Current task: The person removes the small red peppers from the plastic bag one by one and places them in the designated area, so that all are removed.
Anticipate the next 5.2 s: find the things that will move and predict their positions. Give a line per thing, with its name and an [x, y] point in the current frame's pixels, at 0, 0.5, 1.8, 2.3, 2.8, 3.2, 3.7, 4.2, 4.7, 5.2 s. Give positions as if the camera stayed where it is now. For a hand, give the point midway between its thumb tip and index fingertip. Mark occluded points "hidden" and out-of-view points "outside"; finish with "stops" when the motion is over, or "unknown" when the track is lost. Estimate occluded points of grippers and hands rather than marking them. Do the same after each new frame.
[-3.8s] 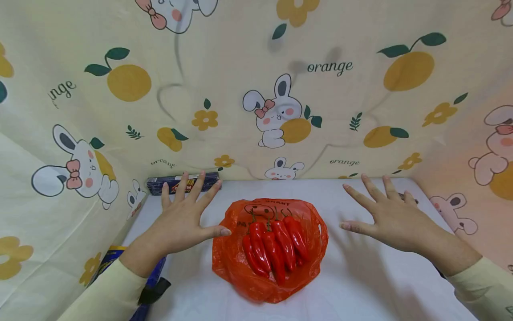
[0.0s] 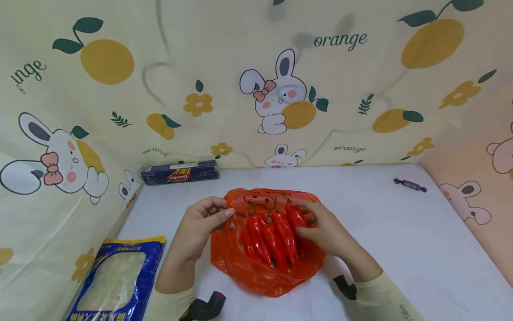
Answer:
small red pepper: [297, 222] [312, 225] [342, 236] [333, 239] [329, 249] stops
right hand: [298, 216] [315, 215] [348, 222] [342, 229] [344, 224] [355, 214] [356, 210] [339, 215] [315, 219] [295, 218]

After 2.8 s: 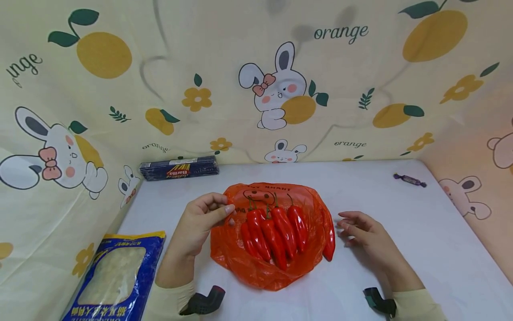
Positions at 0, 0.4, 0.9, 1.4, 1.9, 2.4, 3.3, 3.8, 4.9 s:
small red pepper: [285, 231] [285, 231] [285, 231] [285, 231] [285, 231] [285, 231] [283, 230] [285, 229] [337, 224]
right hand: [344, 220] [354, 210] [356, 205] [338, 210] [314, 215] [294, 214] [282, 219] [287, 216] [342, 208]

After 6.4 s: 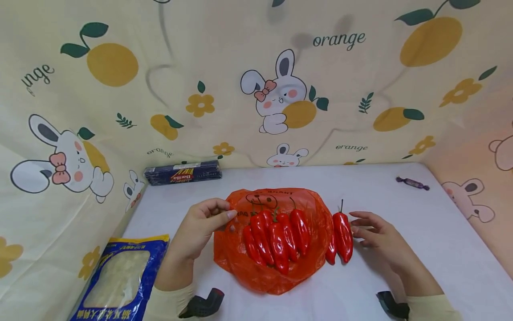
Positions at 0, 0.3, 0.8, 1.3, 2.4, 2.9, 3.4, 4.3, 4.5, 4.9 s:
small red pepper: [279, 246] [279, 246] [279, 246] [279, 246] [276, 243] [275, 243] [277, 240] [301, 229] [309, 229] [325, 230]
right hand: [354, 220] [363, 212] [350, 213] [321, 224] [277, 236] [272, 241] [275, 236] [308, 218] [316, 218] [333, 218]

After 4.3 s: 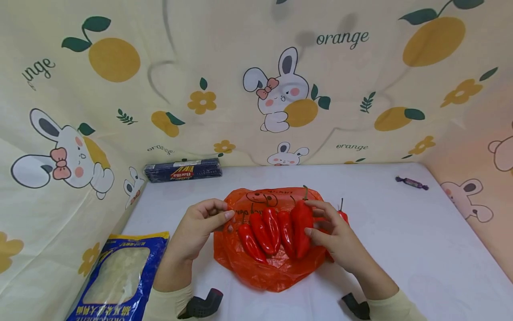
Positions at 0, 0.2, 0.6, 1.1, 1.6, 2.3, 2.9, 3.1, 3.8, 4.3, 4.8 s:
small red pepper: [302, 227] [311, 227] [328, 228] [351, 226] [366, 227] [363, 236] [355, 234] stops
right hand: [309, 216] [317, 217] [334, 216] [359, 212] [370, 215] [364, 226] [369, 221] [375, 217] [373, 211] [349, 214] [320, 217]

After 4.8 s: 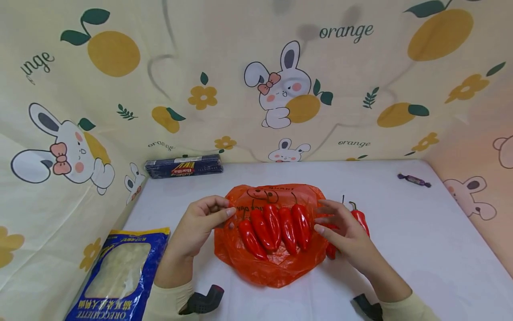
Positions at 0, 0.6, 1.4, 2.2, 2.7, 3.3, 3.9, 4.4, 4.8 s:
small red pepper: [301, 226] [301, 226] [297, 219] [293, 219] [296, 224] [313, 228] [341, 226] [373, 221] [378, 230]
right hand: [321, 214] [301, 208] [298, 209] [295, 215] [298, 212] [315, 215] [346, 212] [378, 206] [381, 214]

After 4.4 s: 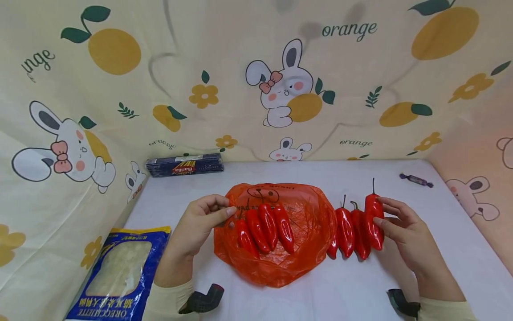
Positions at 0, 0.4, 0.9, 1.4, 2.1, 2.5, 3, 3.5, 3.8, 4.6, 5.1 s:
small red pepper: [374, 221] [380, 230] [379, 236] [376, 235] [378, 236] [379, 236] [384, 237] stops
right hand: [380, 206] [382, 215] [382, 221] [383, 219] [385, 219] [385, 218] [392, 216] [400, 207] [385, 205] [317, 226] [293, 220]

